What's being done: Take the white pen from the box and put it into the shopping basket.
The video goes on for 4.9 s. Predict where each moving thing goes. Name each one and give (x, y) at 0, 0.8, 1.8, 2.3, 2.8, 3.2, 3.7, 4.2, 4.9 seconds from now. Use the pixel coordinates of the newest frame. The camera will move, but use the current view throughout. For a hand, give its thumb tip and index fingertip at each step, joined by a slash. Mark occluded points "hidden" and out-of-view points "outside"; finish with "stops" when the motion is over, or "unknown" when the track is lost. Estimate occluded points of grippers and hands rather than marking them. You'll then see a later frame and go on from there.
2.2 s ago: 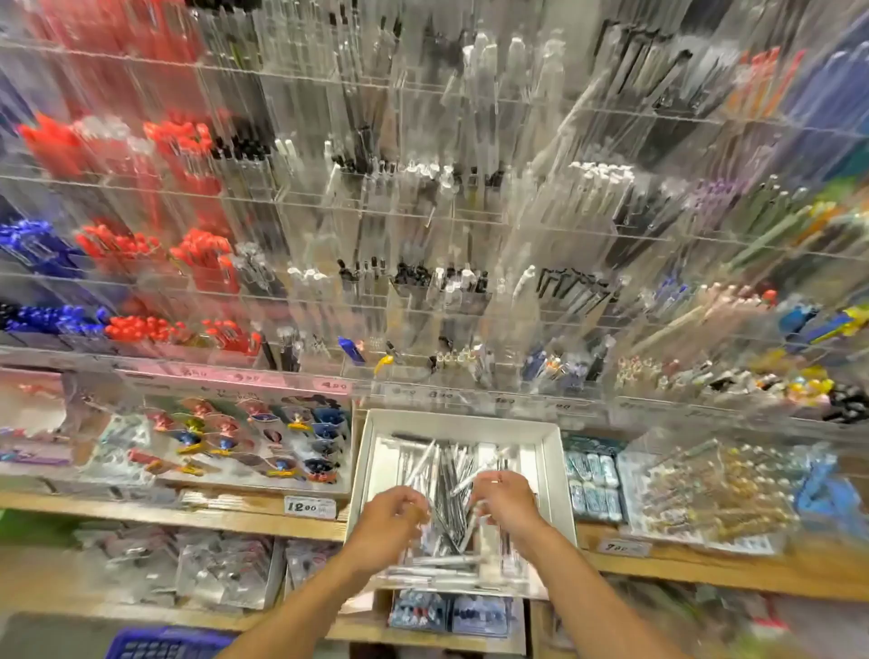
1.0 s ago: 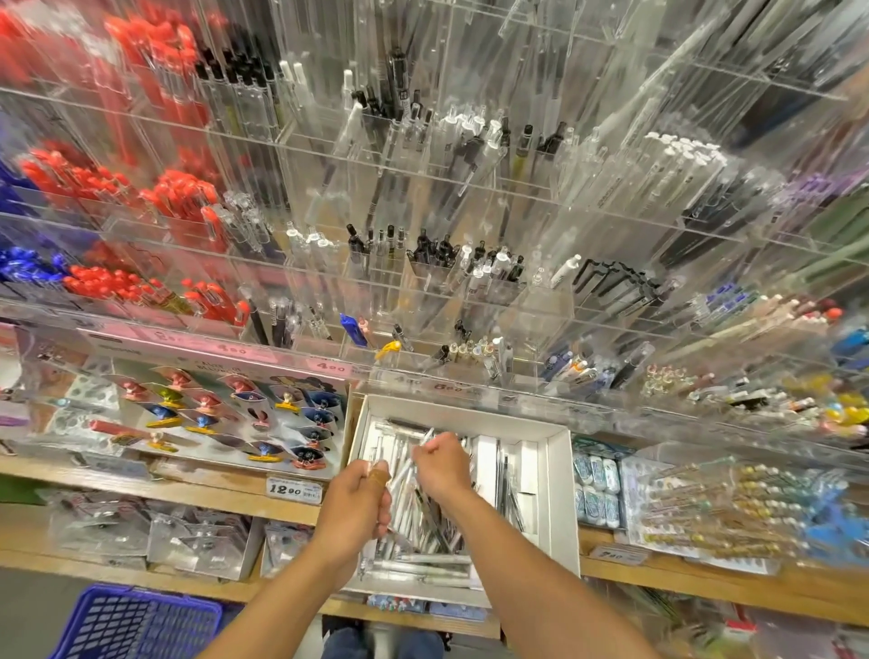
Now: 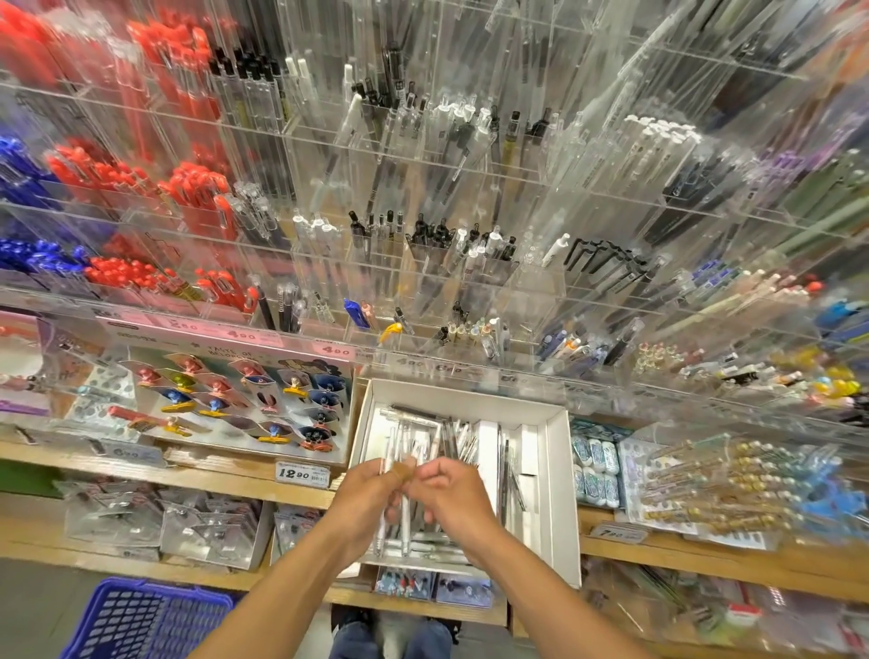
large bunch of white pens: (390, 496) (378, 493) (367, 508) (351, 505) (360, 518) (355, 512) (347, 520) (364, 508) (361, 503)
left hand: (415, 457)/(418, 484) (388, 453)/(393, 452) (392, 454)/(393, 465) (368, 450)/(374, 459) (397, 455)/(394, 464) (375, 450)/(378, 473) (367, 465)/(370, 482) (402, 475)/(393, 473) (392, 465)/(388, 469)
right hand: (400, 483)/(410, 483) (429, 505)/(428, 500) (367, 537)/(378, 548) (406, 475)/(408, 488) (395, 466)/(393, 470) (407, 475)/(406, 467) (422, 465)/(420, 447) (414, 463)/(419, 459) (418, 463)/(420, 445)

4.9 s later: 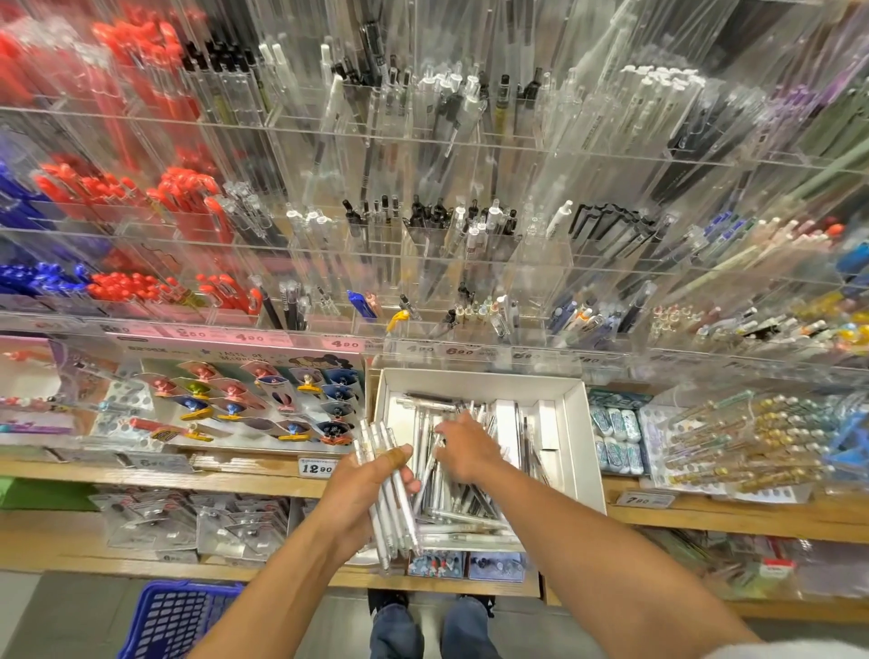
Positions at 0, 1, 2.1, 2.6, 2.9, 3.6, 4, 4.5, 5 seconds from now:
large bunch of white pens: (386, 492) (394, 492) (401, 512) (418, 519) (407, 518) (406, 519) (414, 525) (410, 520) (412, 516)
left hand: (413, 452)/(409, 456) (415, 459)/(414, 457) (426, 477)/(432, 474) (479, 499)/(475, 487) (440, 487)/(444, 482) (448, 499)/(445, 484) (463, 506)/(460, 490) (435, 492)/(437, 480) (451, 491)/(439, 479)
right hand: (438, 447)/(439, 430) (441, 427)/(454, 418) (495, 520)/(495, 510) (456, 467)/(460, 456) (504, 533)/(497, 526) (481, 502)/(469, 496) (457, 456)/(457, 438) (499, 462)/(504, 463) (474, 432)/(479, 430)

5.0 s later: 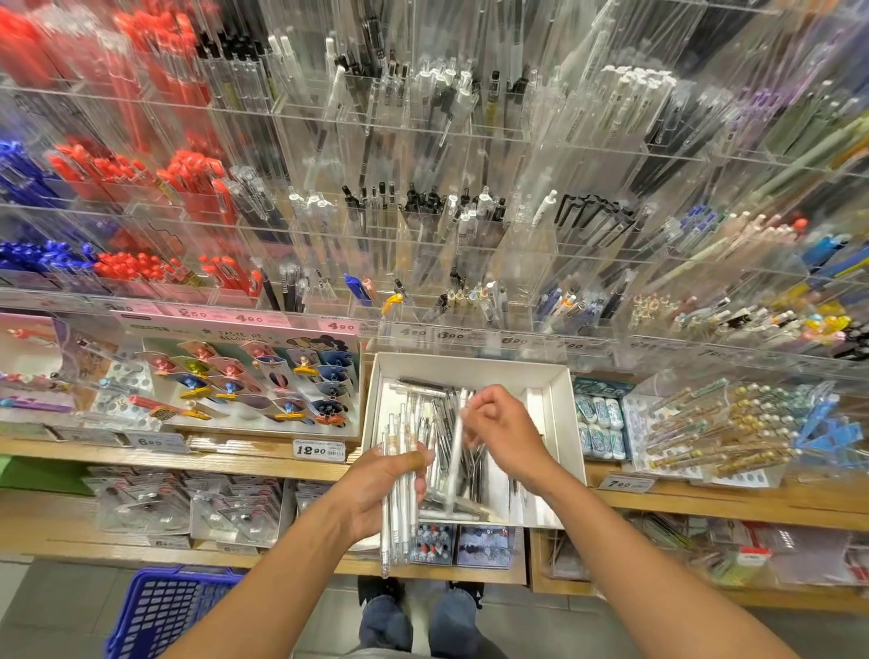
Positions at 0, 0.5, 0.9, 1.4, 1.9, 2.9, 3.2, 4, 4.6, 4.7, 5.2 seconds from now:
large bunch of white pens: (402, 489) (404, 482) (400, 483) (399, 484) (400, 486) (395, 488) (379, 488) (361, 485) (326, 513) (314, 542) outside
small bunch of white pens: hidden hidden hidden hidden (489, 416) (494, 409) (445, 417) (431, 418) (446, 448) (448, 442) outside
left hand: (440, 464)/(429, 456) (435, 466)/(429, 451) (433, 461)/(410, 446) (435, 463)/(402, 445) (427, 461)/(405, 446) (425, 462)/(416, 452) (406, 459)/(404, 448) (390, 457)/(385, 446) (352, 483)/(354, 469) (341, 504)/(339, 493) outside
right hand: (462, 411)/(468, 410) (466, 401)/(465, 401) (469, 402)/(476, 410) (460, 407)/(468, 416) (472, 407)/(473, 409) (480, 389)/(487, 386) (425, 409)/(423, 403) (415, 412)/(430, 409) (424, 418)/(419, 418) (424, 406)/(416, 402) (193, 627)/(204, 633)

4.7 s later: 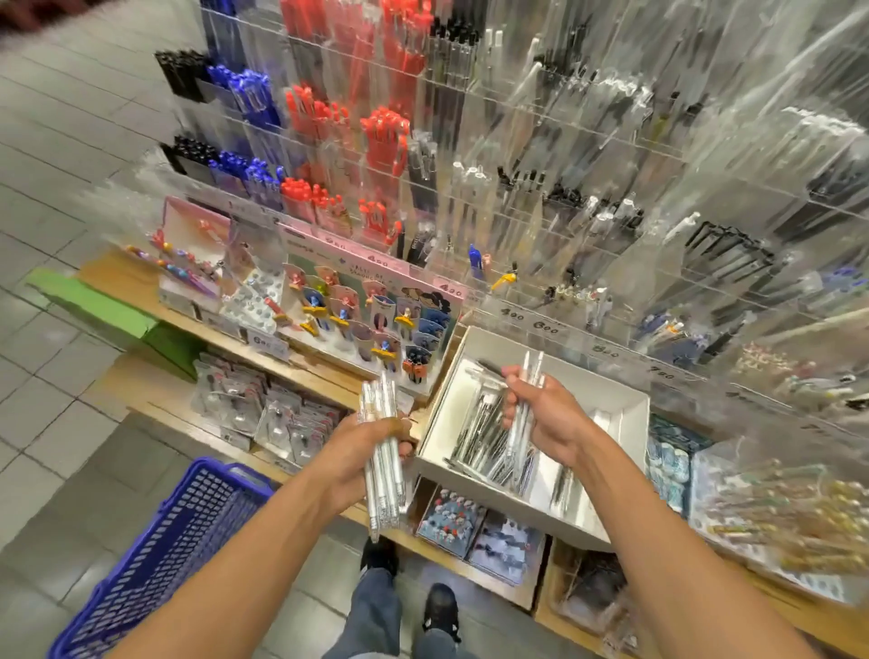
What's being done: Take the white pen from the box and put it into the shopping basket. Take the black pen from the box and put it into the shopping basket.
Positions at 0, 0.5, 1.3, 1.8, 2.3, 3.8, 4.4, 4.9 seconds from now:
large bunch of white pens: (383, 455) (170, 648) outside (146, 655) (179, 615) outside hidden hidden
small bunch of white pens: (523, 413) (314, 513) (21, 651) (163, 606) (194, 595) (51, 643) hidden hidden
left hand: (415, 432)/(412, 425) (198, 597)/(192, 594) outside (146, 638)/(145, 648) (182, 609)/(174, 616) outside/(46, 654) (109, 500)/(157, 502) (419, 414)/(444, 428)
right hand: (505, 379)/(497, 376) (280, 478)/(287, 485) outside (160, 609)/(148, 613) (197, 599)/(190, 585) (130, 550)/(126, 563) (279, 450)/(267, 459) (548, 459)/(532, 463)

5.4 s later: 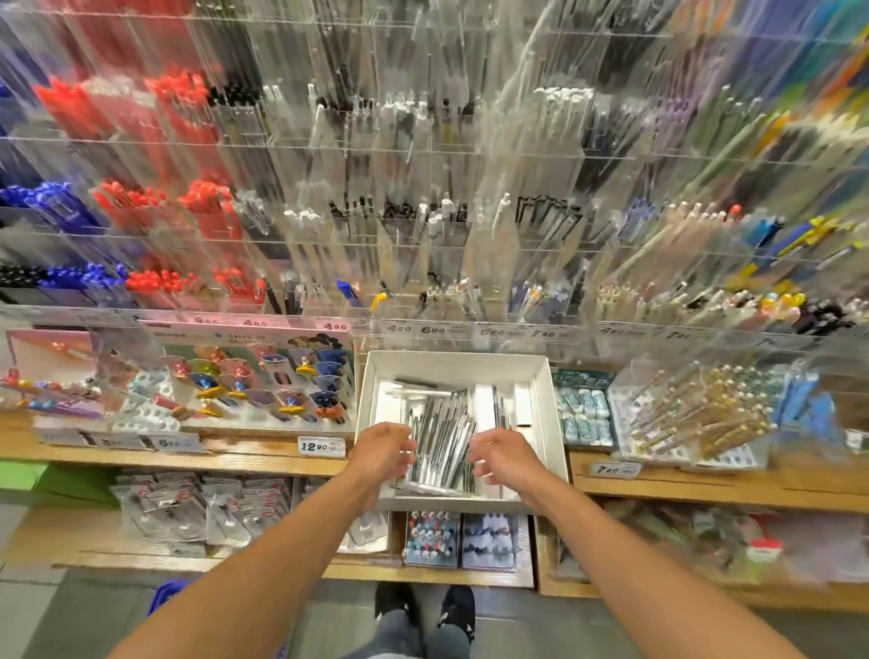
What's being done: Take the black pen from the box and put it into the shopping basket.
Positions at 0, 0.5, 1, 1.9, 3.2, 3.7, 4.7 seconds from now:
bunch of black pens: hidden (405, 443) (416, 438) (404, 438) (387, 436) (379, 437) (373, 441)
left hand: (403, 434)/(411, 434) (400, 424)/(412, 420) (409, 414)/(420, 412) (403, 407)/(418, 408) (416, 399)/(410, 418) (402, 404)/(398, 415) (400, 407)/(392, 415)
right hand: (473, 452)/(466, 448) (424, 445)/(446, 426) (424, 476)/(428, 461) (434, 385)/(438, 386) (393, 428)/(401, 438) (415, 429)/(433, 422) (439, 409)/(450, 425)

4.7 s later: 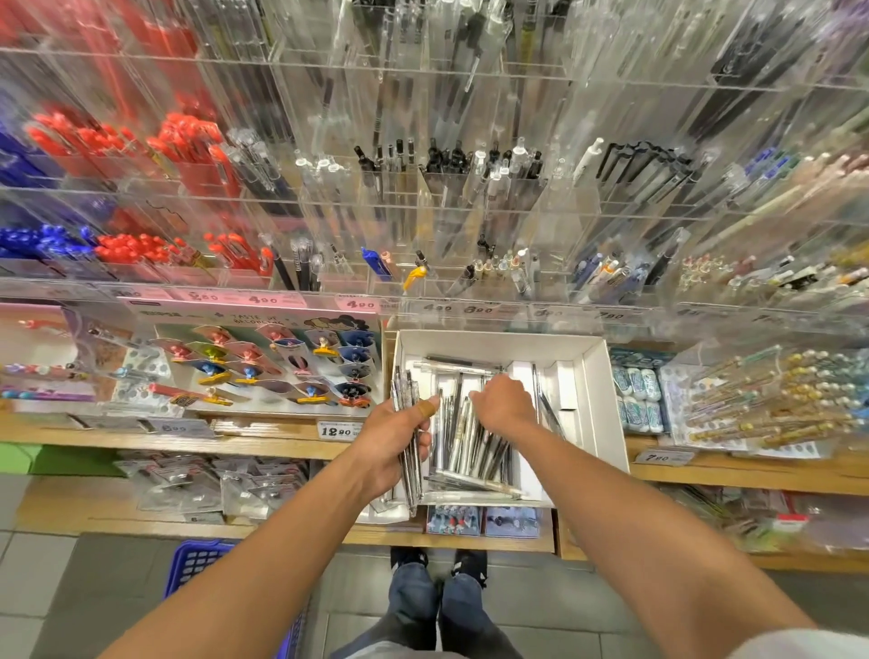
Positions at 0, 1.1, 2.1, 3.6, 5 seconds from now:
bunch of black pens: (409, 438) (426, 441) (432, 445) (437, 444) (424, 436)
left hand: (440, 400)/(428, 406) (479, 411)/(440, 405) (457, 424)/(455, 420) (480, 429)/(455, 416) (449, 409)/(453, 405)
right hand: (474, 391)/(487, 410) (458, 391)/(457, 389) (564, 438)/(558, 409) (511, 423)/(510, 426) (533, 402)/(530, 397)

